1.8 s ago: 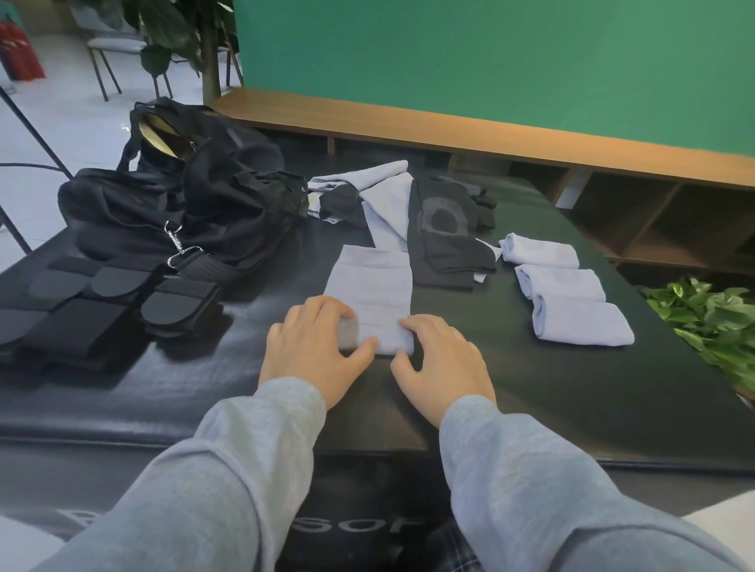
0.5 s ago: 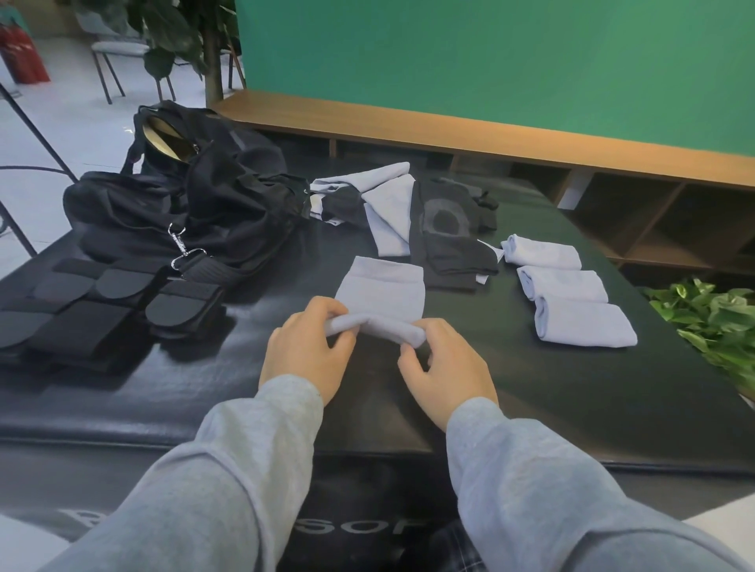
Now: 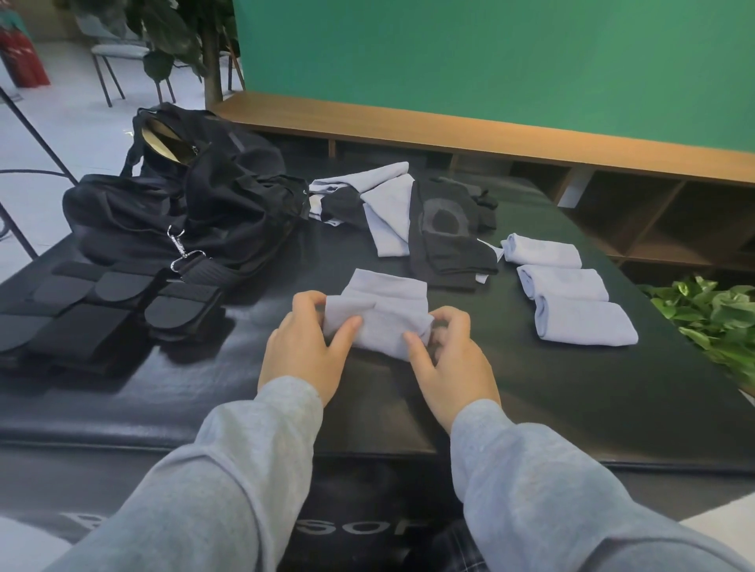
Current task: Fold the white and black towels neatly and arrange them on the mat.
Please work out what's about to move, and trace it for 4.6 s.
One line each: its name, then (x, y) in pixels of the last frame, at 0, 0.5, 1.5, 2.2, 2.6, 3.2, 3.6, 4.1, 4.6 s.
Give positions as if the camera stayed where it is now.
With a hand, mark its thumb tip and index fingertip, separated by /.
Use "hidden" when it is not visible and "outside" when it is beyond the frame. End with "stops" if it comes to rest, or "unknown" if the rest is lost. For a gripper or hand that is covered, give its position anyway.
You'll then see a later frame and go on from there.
white towel: (380, 314) (375, 318) (380, 309) (379, 310) (385, 315) (382, 337) (387, 328) (388, 330) (396, 322)
left hand: (351, 314)/(326, 305) (337, 314)/(318, 289) (340, 338)/(348, 298) (338, 328)/(349, 305) (345, 314)/(344, 307) (329, 304)/(331, 315) (363, 319)/(337, 304) (359, 319)/(351, 314) (374, 341)/(384, 328)
right hand: (407, 331)/(429, 318) (410, 335)/(417, 326) (419, 336)/(404, 315) (417, 342)/(405, 322) (432, 327)/(423, 325) (425, 325)/(425, 332) (417, 325)/(432, 307) (419, 333)/(416, 318) (415, 354)/(395, 333)

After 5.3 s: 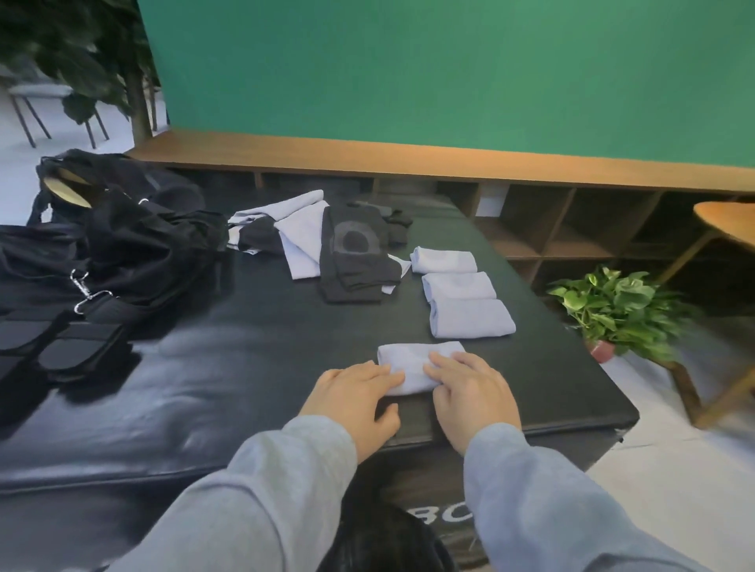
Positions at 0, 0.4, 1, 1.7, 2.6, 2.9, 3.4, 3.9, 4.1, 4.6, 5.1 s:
white towel: (418, 366) (469, 357) (451, 356) (476, 354) stops
black towel with gray ring: (360, 245) (360, 245) (360, 245) (360, 245) (345, 250) (318, 294) (318, 299) (314, 303) (306, 312) stops
left hand: (398, 394)/(410, 357) (459, 391)/(459, 356) (323, 374)/(332, 351) (264, 353)/(275, 323) (277, 348)/(274, 310) (277, 365)/(281, 325) (275, 370)/(285, 339) (269, 362)/(280, 320) (256, 363)/(275, 341) (256, 355)/(272, 335) (269, 353)/(265, 331)
right hand: (441, 373)/(419, 350) (494, 371)/(476, 354) (467, 329)/(460, 337) (339, 313)/(353, 283) (322, 315)/(327, 286) (285, 363)/(276, 335) (325, 364)/(325, 324) (318, 353)/(313, 343) (305, 362)/(301, 353) (310, 373)/(300, 345) (314, 349)/(315, 343)

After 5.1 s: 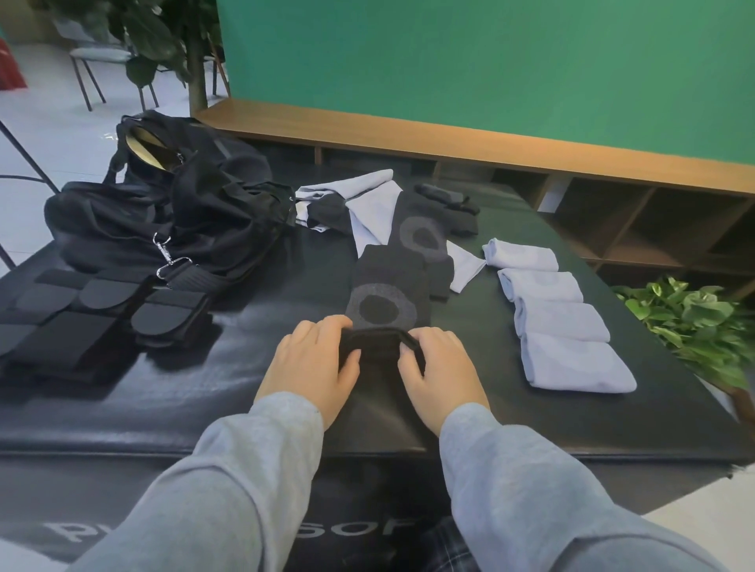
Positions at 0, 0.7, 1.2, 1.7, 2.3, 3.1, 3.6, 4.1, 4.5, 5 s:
black towel with gray ring: (385, 303) (381, 310) (383, 311) (383, 311) (384, 310) (371, 319) (371, 325) (366, 323) stops
left hand: (357, 340)/(351, 315) (346, 330)/(340, 308) (355, 348)/(354, 333) (363, 359)/(361, 328) (348, 352)/(360, 327) (350, 327)/(354, 319) (362, 332)/(348, 314) (375, 345)/(367, 325) (373, 344)/(367, 321) (390, 365)/(374, 332)
right hand: (402, 340)/(399, 333) (408, 337)/(411, 324) (424, 350)/(405, 352) (419, 343)/(407, 342) (418, 345)/(407, 344) (405, 339)/(395, 331) (404, 338)/(408, 342) (391, 350)/(385, 336) (400, 346)/(391, 327) (403, 346)/(392, 343)

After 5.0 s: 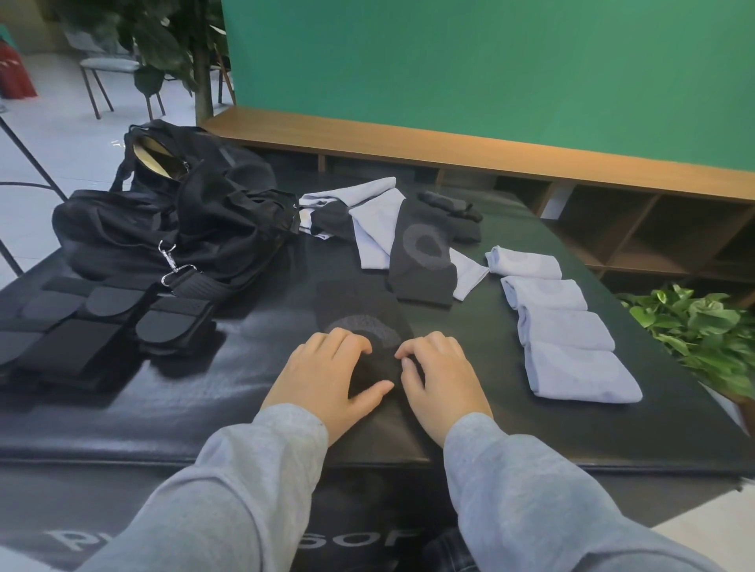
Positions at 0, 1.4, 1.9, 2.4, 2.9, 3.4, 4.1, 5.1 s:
black towel with gray ring: (369, 330) (367, 332) (369, 334) (373, 335) (378, 346) (376, 346) (383, 357) (413, 347)
left hand: (393, 374)/(377, 341) (374, 347)/(370, 334) (378, 353)/(367, 338) (361, 342)/(347, 325) (347, 337)/(344, 321) (379, 370)/(360, 335) (343, 337)/(350, 312) (359, 346)/(377, 312)
right hand: (406, 355)/(395, 352) (386, 364)/(392, 356) (387, 368)/(388, 346) (400, 349)/(409, 349) (403, 351)/(419, 332) (399, 370)/(392, 340) (412, 344)/(427, 330) (397, 355)/(400, 336)

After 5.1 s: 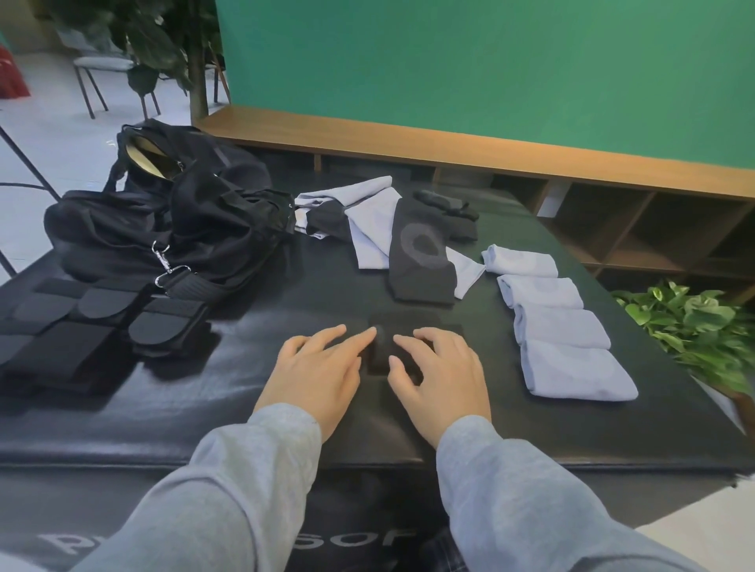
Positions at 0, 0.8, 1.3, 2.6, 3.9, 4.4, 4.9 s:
black towel with gray ring: (407, 347) (456, 326) (481, 332) (487, 341) stops
black towel with gray ring: (422, 248) (422, 248) (422, 248) (422, 248) (385, 293) (376, 308) (359, 329)
left hand: (355, 346)/(372, 312) (348, 345)/(352, 321) (351, 348)/(352, 321) (349, 351)/(351, 325) (347, 361)/(332, 293) (339, 361)/(354, 334) (339, 374)/(347, 357)
right hand: (393, 354)/(395, 335) (464, 358)/(461, 328) (436, 343)/(442, 315) (429, 345)/(427, 314) (355, 346)/(357, 327) (355, 380)/(351, 340) (365, 387)/(366, 363)

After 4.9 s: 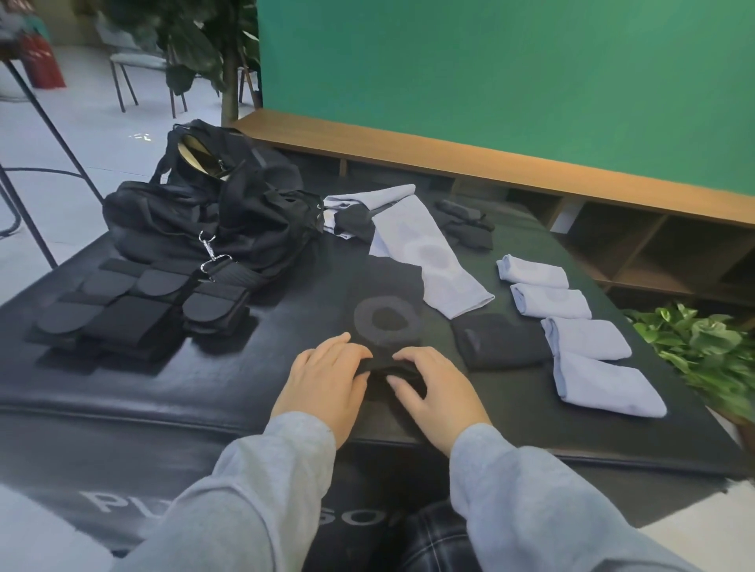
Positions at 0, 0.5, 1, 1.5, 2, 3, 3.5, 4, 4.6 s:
left hand: (366, 359)/(373, 346) (360, 332)/(346, 326) (359, 318)/(349, 313) (333, 325)/(335, 310) (354, 333)/(354, 333) (362, 347)/(363, 324) (364, 335)/(362, 324) (362, 340)/(363, 324) (363, 323)/(361, 314)
right hand: (388, 372)/(389, 352) (405, 341)/(413, 359) (405, 329)/(414, 347) (408, 339)/(410, 325) (409, 339)/(411, 324) (409, 341)/(412, 327) (409, 340)/(412, 327) (410, 339)/(411, 327) (392, 350)/(391, 322)

